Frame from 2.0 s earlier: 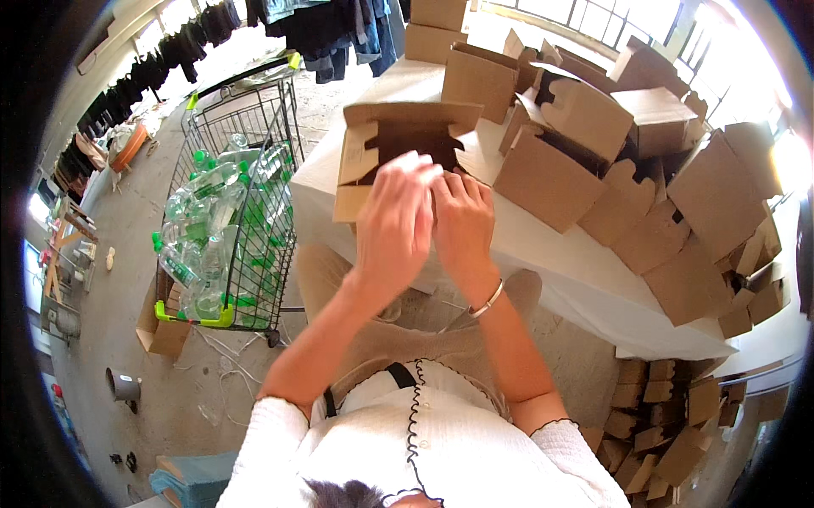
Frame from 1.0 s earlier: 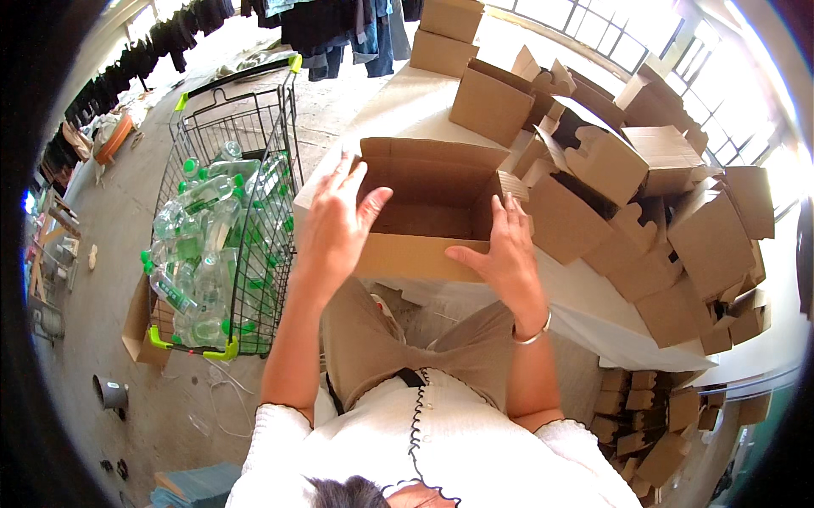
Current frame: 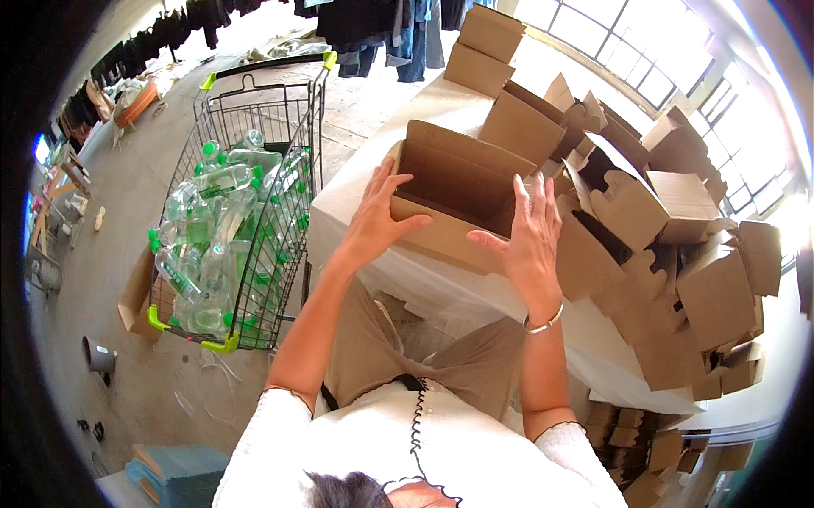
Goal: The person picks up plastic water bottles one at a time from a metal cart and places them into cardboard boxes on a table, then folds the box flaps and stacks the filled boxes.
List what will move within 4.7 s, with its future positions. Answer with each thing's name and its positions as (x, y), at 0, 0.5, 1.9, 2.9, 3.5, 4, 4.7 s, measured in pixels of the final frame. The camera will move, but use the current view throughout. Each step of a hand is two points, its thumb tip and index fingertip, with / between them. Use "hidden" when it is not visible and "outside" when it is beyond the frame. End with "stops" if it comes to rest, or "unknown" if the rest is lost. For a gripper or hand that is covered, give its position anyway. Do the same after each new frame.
clear bottle with green cap: (225, 179) (225, 179) (225, 179) (210, 189) (217, 190) (270, 168) (490, 168)
left hand: (427, 222)/(406, 174) (427, 214)/(407, 191) (441, 232)/(429, 186) (216, 191)/(223, 167) (223, 206)/(209, 180) (275, 195)/(255, 142) (469, 195)/(484, 149)
right hand: (470, 236)/(515, 181) (465, 213)/(482, 137) (498, 231)/(501, 159) (507, 249)/(498, 173) (497, 245)/(495, 173) (476, 242)/(484, 224) (484, 232)/(486, 228)

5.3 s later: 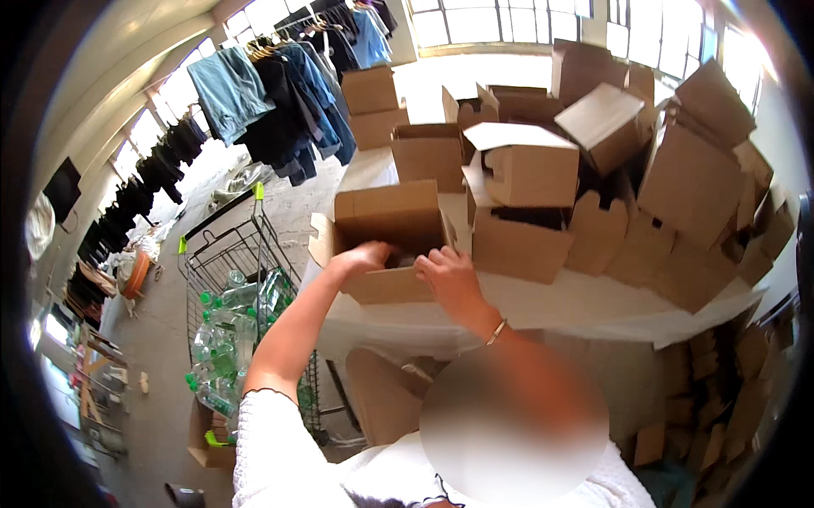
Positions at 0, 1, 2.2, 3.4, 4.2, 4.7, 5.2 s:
large brown cardboard box: (388, 244) (403, 257) (402, 262) (411, 266) (409, 264) (405, 267) (406, 273)
clear bottle with green cap: (397, 258) (380, 276) (380, 276) hidden hidden hidden hidden
left hand: (387, 275)/(399, 253) (375, 312)/(340, 275) (358, 305)/(353, 260) (356, 235)/(328, 222) (347, 248)/(343, 232) (335, 270)/(335, 252) (331, 311)/(346, 293)
right hand: (421, 273)/(424, 268) (443, 285)/(446, 277) (460, 296)/(439, 257) (441, 249)/(460, 223) (466, 235)/(446, 255) (463, 249)/(449, 258) (463, 258)/(450, 272)

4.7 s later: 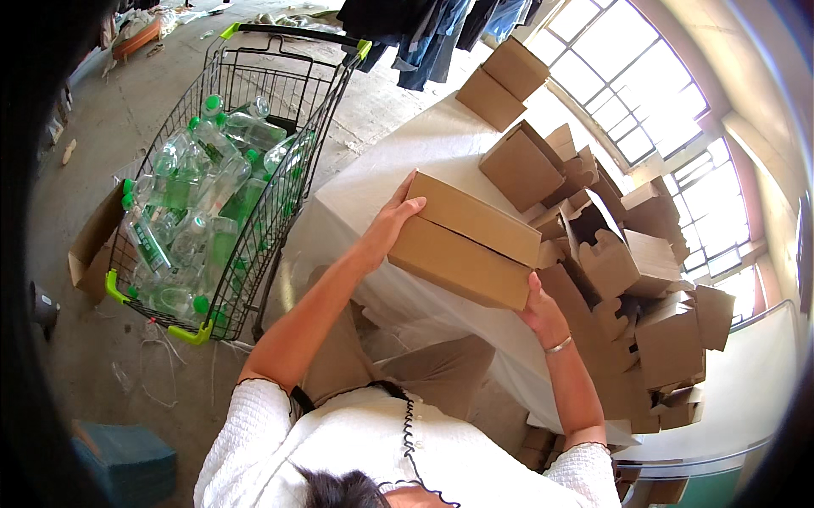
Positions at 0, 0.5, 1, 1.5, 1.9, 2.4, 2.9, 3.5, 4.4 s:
large brown cardboard box: (464, 241) (453, 243) (445, 176) (463, 88) (482, 84) (479, 96) (483, 105) (478, 110) (483, 104)
left hand: (421, 199)/(415, 175) (377, 232)/(387, 218) (351, 166)/(357, 155) (384, 212)/(379, 191) stops
right hand: (535, 271)/(502, 262) (520, 274)/(484, 269) (508, 202)/(468, 203) (506, 89)/(484, 116) (517, 78)/(513, 106) (514, 90)/(510, 111) (467, 97)/(475, 69) (460, 96)/(474, 77) (511, 105)/(545, 90)

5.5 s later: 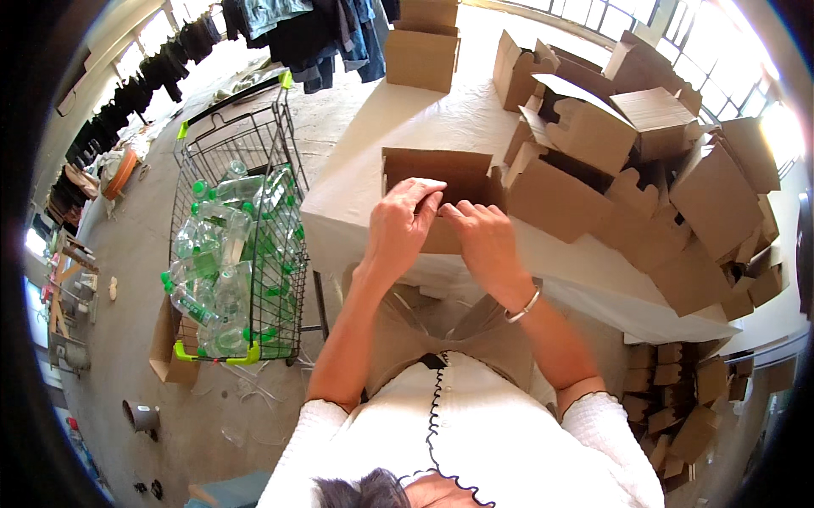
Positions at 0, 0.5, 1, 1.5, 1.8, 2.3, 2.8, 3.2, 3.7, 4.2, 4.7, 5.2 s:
small brown cardboard box: (439, 197) (439, 197) (445, 199) (445, 212) (446, 200) (443, 192) (452, 191) (448, 194) (437, 191) (429, 191) (414, 187) (415, 185)
clear bottle with green cap: (189, 302) (189, 302) (189, 302) (189, 302) (189, 302) (189, 302) (190, 298) (173, 274) (388, 136) (454, 170) (434, 191) (428, 202)
left hand: (428, 193)/(433, 183) (431, 204)/(407, 167) (438, 197)/(407, 159) (428, 181)/(404, 170) (432, 163)/(408, 152) (361, 201)/(333, 177) (210, 292)/(194, 316) (196, 271)/(175, 283) (414, 170)/(362, 114) (437, 193)/(445, 147) (405, 202)/(419, 177) (410, 207)/(414, 199)
right hand: (459, 224)/(449, 214) (454, 219)/(464, 184) (463, 248)/(483, 171) (465, 237)/(477, 169) (461, 222)/(475, 160) (465, 218)/(472, 155) (471, 214)/(474, 153) (468, 218)/(478, 158) (454, 226)/(472, 158) (438, 214)/(491, 157) (447, 204)/(482, 171) (451, 201)/(483, 173)

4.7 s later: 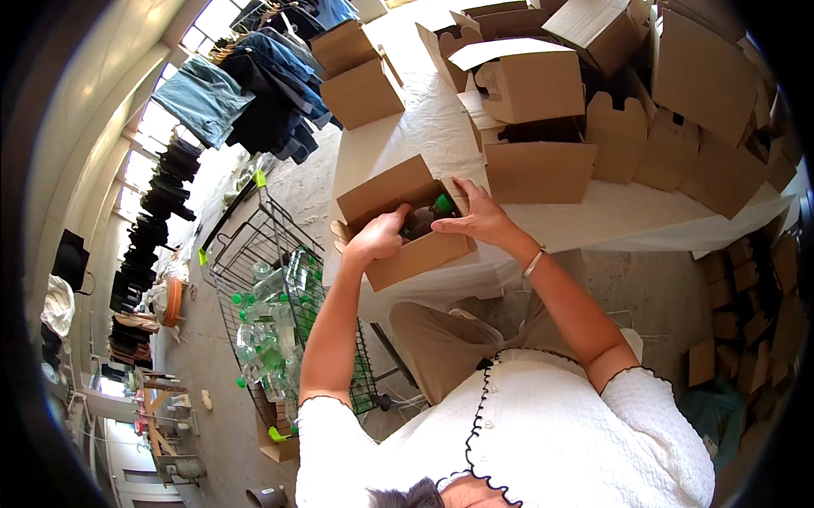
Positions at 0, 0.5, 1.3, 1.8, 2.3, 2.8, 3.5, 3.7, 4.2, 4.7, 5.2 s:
small brown cardboard box: (404, 224) (402, 222) (386, 229) (395, 226) (406, 236) (410, 234) (389, 182) (370, 138) (366, 117) (372, 116) (352, 124)
clear bottle with green cap: (424, 218) (427, 229) (412, 234) hidden hidden hidden hidden hidden hidden hidden hidden
left hand: (403, 242)/(407, 210) (413, 241)/(416, 231) (396, 264)/(359, 236) (375, 240)/(342, 220) (377, 221)/(358, 206) (375, 227)/(357, 208) (338, 231)/(336, 219) (383, 234)/(364, 227) (383, 237)/(363, 230) (385, 238)/(364, 230) (378, 241)/(359, 232)
right hand: (433, 230)/(459, 176) (436, 225)/(461, 177) (455, 243)/(457, 182) (454, 205)/(457, 181) (448, 205)/(440, 173) (461, 181)/(460, 191) (449, 142)/(439, 153) (412, 106)/(412, 120) (382, 85)/(401, 105) (389, 82)/(401, 91) (423, 204)/(423, 170)

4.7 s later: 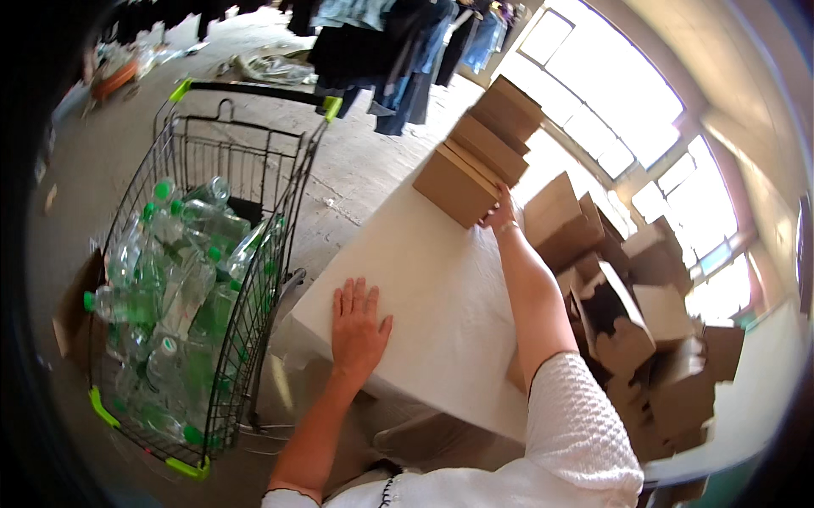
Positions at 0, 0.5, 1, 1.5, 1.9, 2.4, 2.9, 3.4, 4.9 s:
brown cardboard box with tabs: (613, 320) (613, 320) (621, 321) (619, 304) (441, 327) (442, 337) (440, 335) (444, 341) (444, 346)
left hand: (389, 316)/(374, 287) (373, 306)/(361, 280) unknown
right hand: (499, 179)/(488, 189) (474, 338)/(504, 314) (610, 300)/(623, 285) (664, 323)/(660, 317) (490, 304)/(479, 299) (481, 307)/(475, 297) (486, 304)/(476, 302) (481, 336)/(501, 317) (465, 392)/(485, 312)

